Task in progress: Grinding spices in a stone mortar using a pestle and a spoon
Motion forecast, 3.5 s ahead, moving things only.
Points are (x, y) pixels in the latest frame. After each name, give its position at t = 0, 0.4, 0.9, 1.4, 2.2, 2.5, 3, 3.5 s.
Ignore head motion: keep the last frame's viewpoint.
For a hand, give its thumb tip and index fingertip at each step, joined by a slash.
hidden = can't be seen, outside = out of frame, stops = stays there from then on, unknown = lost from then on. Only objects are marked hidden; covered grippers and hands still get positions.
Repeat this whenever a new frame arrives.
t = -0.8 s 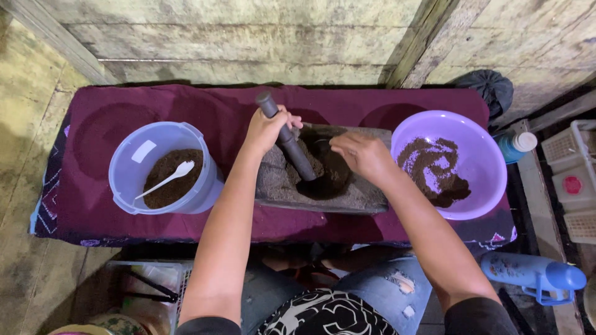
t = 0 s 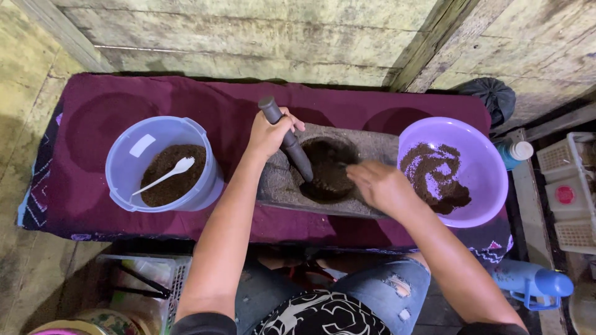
metal spoon: (345, 167) (333, 155) (342, 172) (351, 172) (338, 153) (343, 174) (336, 150) (350, 159)
right hand: (354, 177)/(348, 174) (342, 162)/(337, 161) (357, 176)/(350, 173) (365, 169)/(361, 172) (344, 154)/(343, 155) (346, 186)/(346, 186) (341, 164)/(336, 160) (363, 160)/(357, 172)

